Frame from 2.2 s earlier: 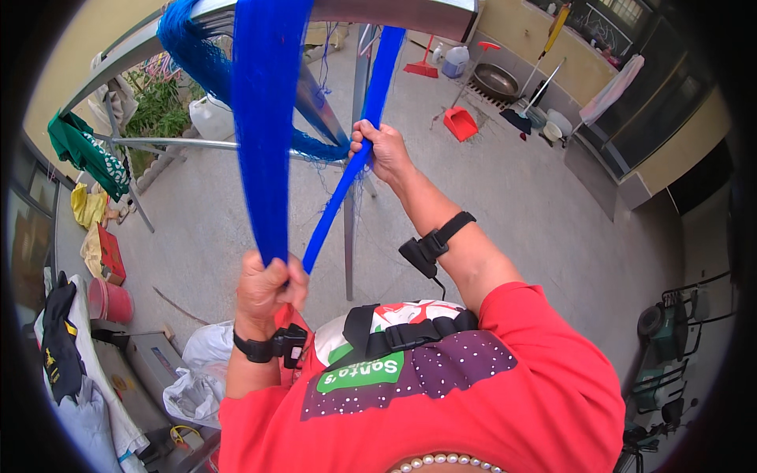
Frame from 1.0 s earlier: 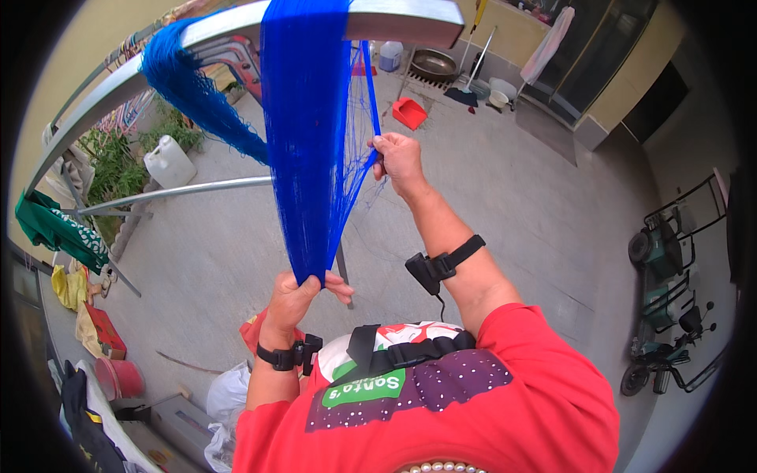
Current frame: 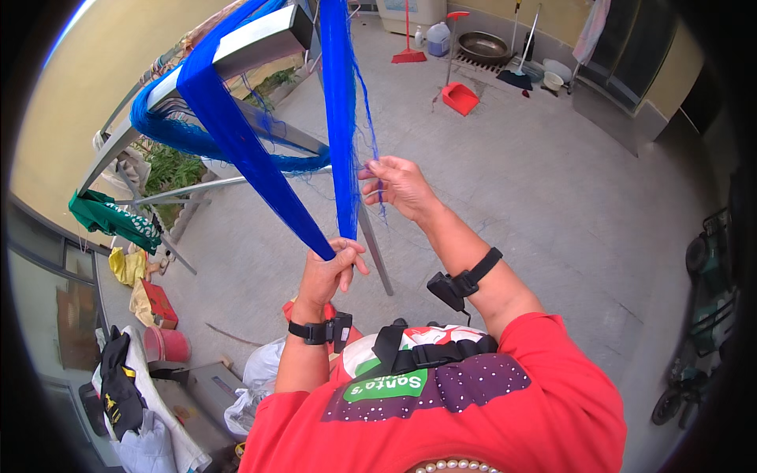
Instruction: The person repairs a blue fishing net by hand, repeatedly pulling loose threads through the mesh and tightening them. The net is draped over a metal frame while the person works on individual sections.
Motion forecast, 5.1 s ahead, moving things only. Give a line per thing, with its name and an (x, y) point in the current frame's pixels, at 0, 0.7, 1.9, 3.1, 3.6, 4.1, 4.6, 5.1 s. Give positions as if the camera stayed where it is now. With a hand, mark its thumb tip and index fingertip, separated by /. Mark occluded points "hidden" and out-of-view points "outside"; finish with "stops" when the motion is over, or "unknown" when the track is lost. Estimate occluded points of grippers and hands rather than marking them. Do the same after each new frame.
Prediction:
blue fishing net: (251, 160) (259, 141) (281, 140) (284, 136) (287, 138) (289, 145) (288, 142) (291, 148)
left hand: (352, 249)/(361, 250) (350, 235)/(357, 232) (354, 243)/(361, 231) (353, 246)/(362, 234) (346, 242)/(352, 237) (355, 250)/(364, 245) (350, 248)/(357, 232) (354, 247)/(358, 235)
right hand: (374, 162)/(368, 171) (384, 184)/(389, 193) (437, 234)/(446, 219) (410, 108)/(407, 111) (419, 128)/(416, 131) (364, 166)/(367, 177) (374, 184)/(378, 191) (356, 181)/(363, 184)

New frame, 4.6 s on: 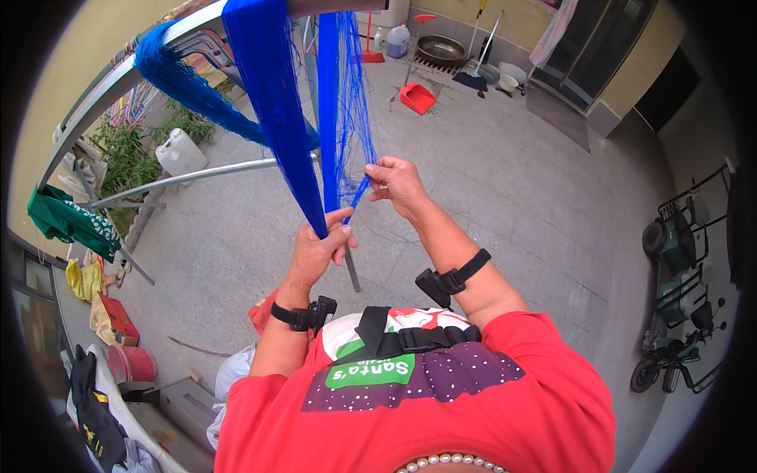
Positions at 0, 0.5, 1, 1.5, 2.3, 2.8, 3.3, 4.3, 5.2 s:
blue fishing net: (282, 121) (287, 126) (279, 127) (276, 124) (268, 122) (265, 119) (274, 120) (280, 124) (284, 122)
left hand: (347, 229)/(351, 213) (352, 228)/(352, 217) (337, 220)/(332, 208) (330, 208)/(326, 208) (320, 204)/(318, 210) (314, 200)/(311, 208) (332, 210)/(326, 211) (331, 201)/(329, 206) (337, 203)/(332, 202)
right hand: (367, 165)/(370, 172) (352, 161)/(357, 164) (372, 158)/(372, 161) (349, 154)/(354, 159) (358, 166)/(360, 170) (358, 177)/(357, 178) (352, 147)/(354, 150) (362, 180)/(362, 182) (352, 198)/(354, 203)

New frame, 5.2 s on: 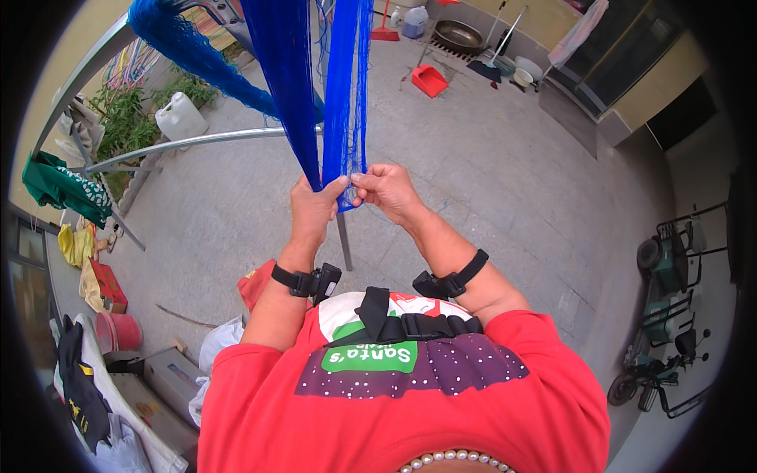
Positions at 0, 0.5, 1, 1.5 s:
blue fishing net: (291, 90) (287, 90) (276, 92) (287, 96)
left hand: (340, 180)/(335, 178) (329, 179)/(324, 180) (313, 175)/(314, 181) (324, 177)/(326, 183)
right hand: (356, 176)/(358, 181) (379, 112)/(378, 117) (402, 116)/(396, 122) (350, 138)/(355, 140)

